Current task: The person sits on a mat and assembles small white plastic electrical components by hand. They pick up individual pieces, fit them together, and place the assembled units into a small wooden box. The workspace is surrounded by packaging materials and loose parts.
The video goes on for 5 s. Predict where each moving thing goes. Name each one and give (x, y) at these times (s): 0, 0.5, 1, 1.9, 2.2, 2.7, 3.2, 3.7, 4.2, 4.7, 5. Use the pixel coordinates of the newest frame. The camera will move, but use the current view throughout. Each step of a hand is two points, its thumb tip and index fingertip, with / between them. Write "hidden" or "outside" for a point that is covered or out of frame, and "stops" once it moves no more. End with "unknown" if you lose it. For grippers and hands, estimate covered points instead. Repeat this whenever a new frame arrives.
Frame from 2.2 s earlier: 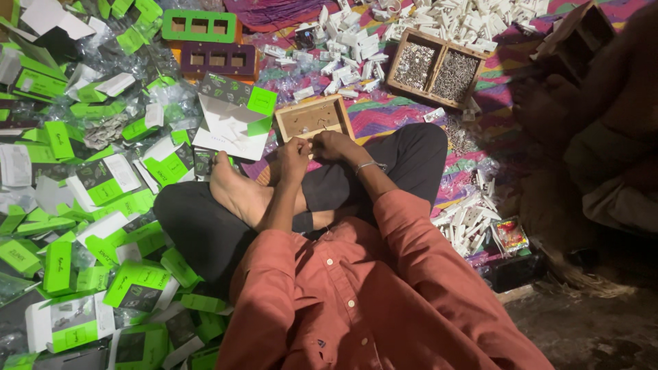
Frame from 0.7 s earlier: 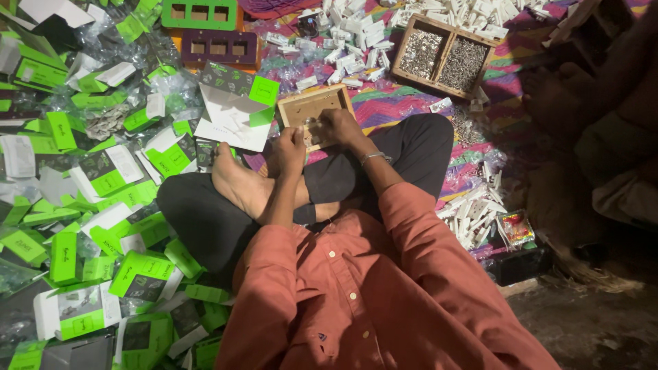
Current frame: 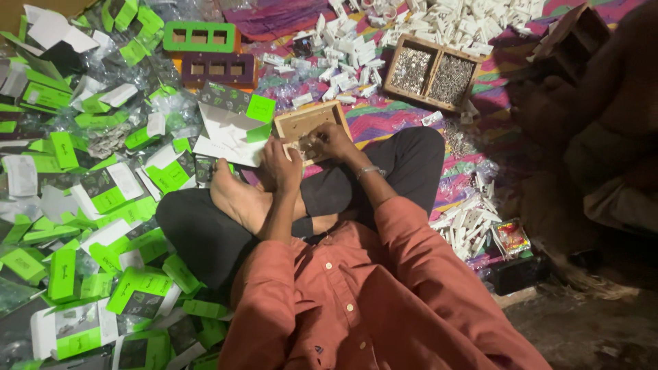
small white electrical component: (288, 148) (306, 146) (301, 140) (297, 138) (294, 144) (289, 142) (285, 143) (282, 140) (284, 140) (281, 141) (278, 147)
left hand: (291, 147)/(285, 140) (308, 145)/(305, 143) (305, 142)/(306, 137) (296, 138)/(301, 141) (300, 141)/(301, 139) (291, 139)/(294, 139) (293, 141)/(297, 132) (280, 134)/(286, 134) (290, 137)/(293, 138) (287, 138)/(287, 136) (290, 141)/(290, 133)
right hand: (307, 138)/(305, 131) (303, 148)/(298, 143) (296, 138)/(298, 137) (288, 136)/(290, 135) (283, 141)/(288, 141) (275, 146)/(279, 143) (275, 139)/(274, 134) (275, 133)/(271, 142) (276, 132)/(273, 139) (273, 133)/(271, 142) (272, 140)/(271, 147)

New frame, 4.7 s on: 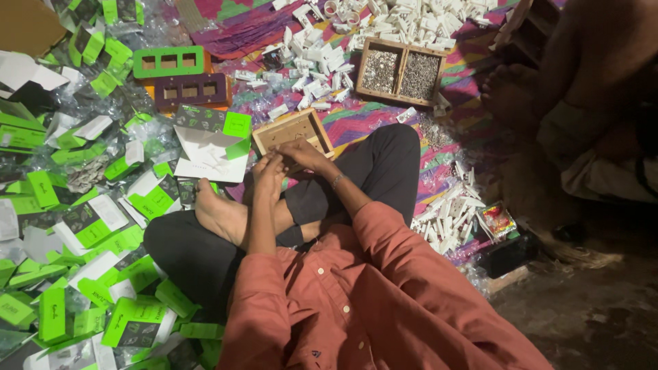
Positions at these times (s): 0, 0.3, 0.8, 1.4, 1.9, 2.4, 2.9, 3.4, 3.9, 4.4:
small white electrical component: hidden hidden hidden hidden hidden (284, 154) (275, 162) (264, 168) (288, 148) (284, 148)
left hand: (280, 148)/(280, 146) (284, 151)/(282, 143) (283, 150)/(286, 152) (277, 159)/(277, 150) (284, 155)/(280, 153) (281, 153)/(278, 153) (268, 153)/(268, 154) (260, 159)/(260, 157) (294, 148)/(293, 144) (292, 151)/(292, 151)
right hand: (268, 144)/(266, 154) (268, 151)/(267, 158) (275, 141)/(277, 148) (332, 98)/(340, 88) (298, 131)/(300, 126) (288, 168)/(283, 155) (293, 168)/(290, 165) (284, 155)/(292, 154) (279, 153)/(275, 144) (278, 145)/(281, 145)

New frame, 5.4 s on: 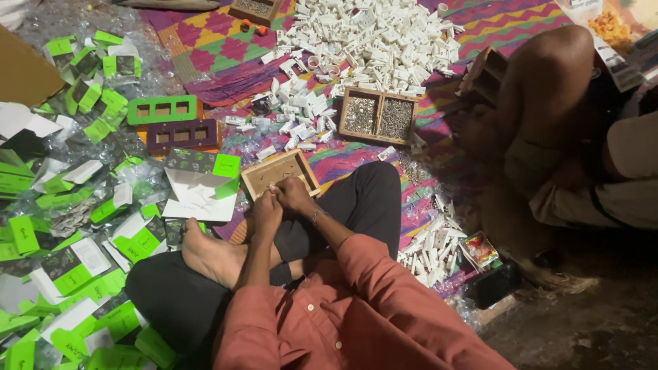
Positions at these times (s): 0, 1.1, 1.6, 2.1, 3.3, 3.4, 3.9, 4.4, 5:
small white electrical component: (272, 189) (258, 196) (262, 189) (266, 190) (258, 191) (254, 195) (258, 195) (249, 198) (260, 192)
left hand: (275, 189)/(276, 189) (269, 190)/(269, 181) (267, 188)/(268, 185) (270, 191)/(278, 191) (259, 189)/(266, 191) (255, 188)/(259, 187) (260, 186)/(265, 192) (263, 197)/(259, 186) (259, 186)/(263, 188)
right hand: (266, 185)/(273, 188) (257, 185)/(251, 181) (258, 182)/(251, 187) (260, 183)/(257, 188) (257, 182)/(262, 184) (257, 181)/(261, 184) (253, 186)/(255, 190) (247, 190)/(253, 198) (254, 185)/(257, 192)

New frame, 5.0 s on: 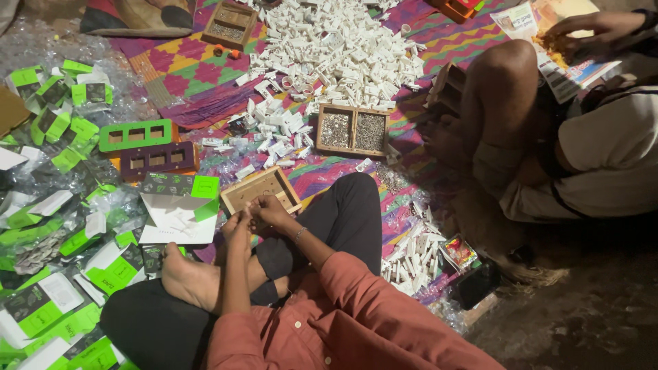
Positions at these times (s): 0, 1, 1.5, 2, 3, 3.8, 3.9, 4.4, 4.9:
small white electrical component: (249, 208) (247, 213) (233, 214) (243, 214) hidden hidden hidden hidden hidden
small white electrical component: hidden hidden hidden hidden hidden hidden (256, 215) (247, 223) (230, 234)
left hand: (247, 202)/(252, 204) (246, 204)/(254, 204) (239, 210)/(239, 204) (241, 203)/(249, 206) (263, 209)/(261, 207) (256, 209)/(253, 211) (252, 210)/(249, 212) (242, 216)/(239, 213) (226, 224)/(224, 226)
right hand: (242, 201)/(246, 208) (245, 203)/(254, 205) (233, 208)/(228, 217) (242, 202)/(241, 204) (316, 161)/(317, 158) (274, 212)/(279, 204) (260, 223)/(263, 216) (254, 230)/(257, 228) (249, 224)/(254, 211)

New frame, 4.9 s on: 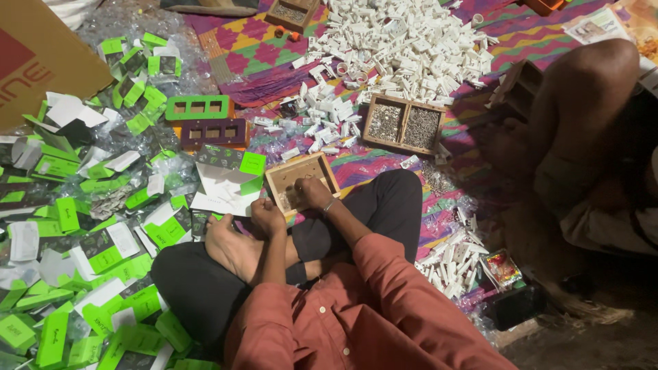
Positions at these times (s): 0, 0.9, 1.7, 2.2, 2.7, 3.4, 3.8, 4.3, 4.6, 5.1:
small white electrical component: (268, 206) (286, 190) (285, 189) (288, 187) (281, 192) (281, 191) (279, 191) hidden hidden hidden
left hand: (266, 196)/(263, 198) (290, 186)/(289, 184) (289, 184)/(289, 181) (291, 187)/(290, 185) (292, 191)/(294, 189) (287, 190)/(293, 190) (282, 192)/(285, 185) (305, 210)/(303, 212) (296, 203)/(298, 198) (285, 201)/(284, 199)
right hand: (286, 199)/(292, 187) (284, 189)/(285, 188) (285, 185)/(286, 184) (283, 183)/(285, 184) (278, 188)/(278, 182) (277, 188)/(280, 201) (272, 183)/(277, 189) (289, 154)/(295, 159) (342, 125)/(346, 130) (353, 146)/(359, 147)

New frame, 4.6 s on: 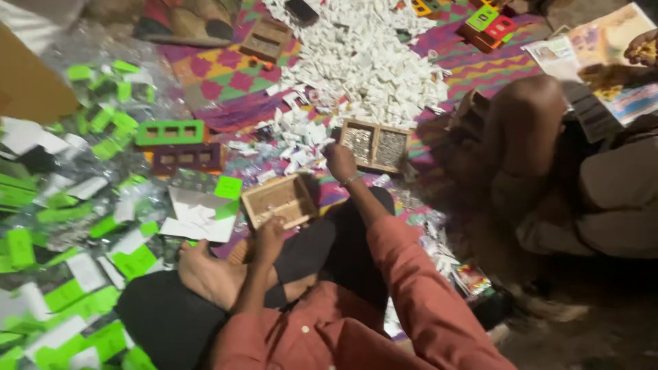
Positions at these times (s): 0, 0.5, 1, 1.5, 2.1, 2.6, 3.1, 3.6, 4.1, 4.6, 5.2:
small white electrical component: hidden hidden hidden (270, 215) (264, 213) (258, 218) (260, 217) (228, 230) (237, 214) (256, 211) (249, 218)
left hand: (280, 221)/(282, 216) (268, 221)/(267, 219) (269, 213)/(266, 213) (267, 219)/(266, 210) (260, 212)/(260, 212) (257, 214)/(254, 211) (259, 217)/(257, 210) (232, 214)/(238, 221) (245, 203)/(240, 205) (257, 212)/(260, 212) (257, 212)/(261, 213)
right hand: (323, 144)/(327, 149) (333, 165)/(338, 165) (288, 207)/(292, 201) (278, 226)/(285, 224) (268, 231)/(266, 230) (257, 229)/(252, 211) (264, 235)/(258, 225) (260, 216)/(270, 220) (255, 210)/(257, 205) (253, 212)/(250, 203) (240, 214)/(244, 223)

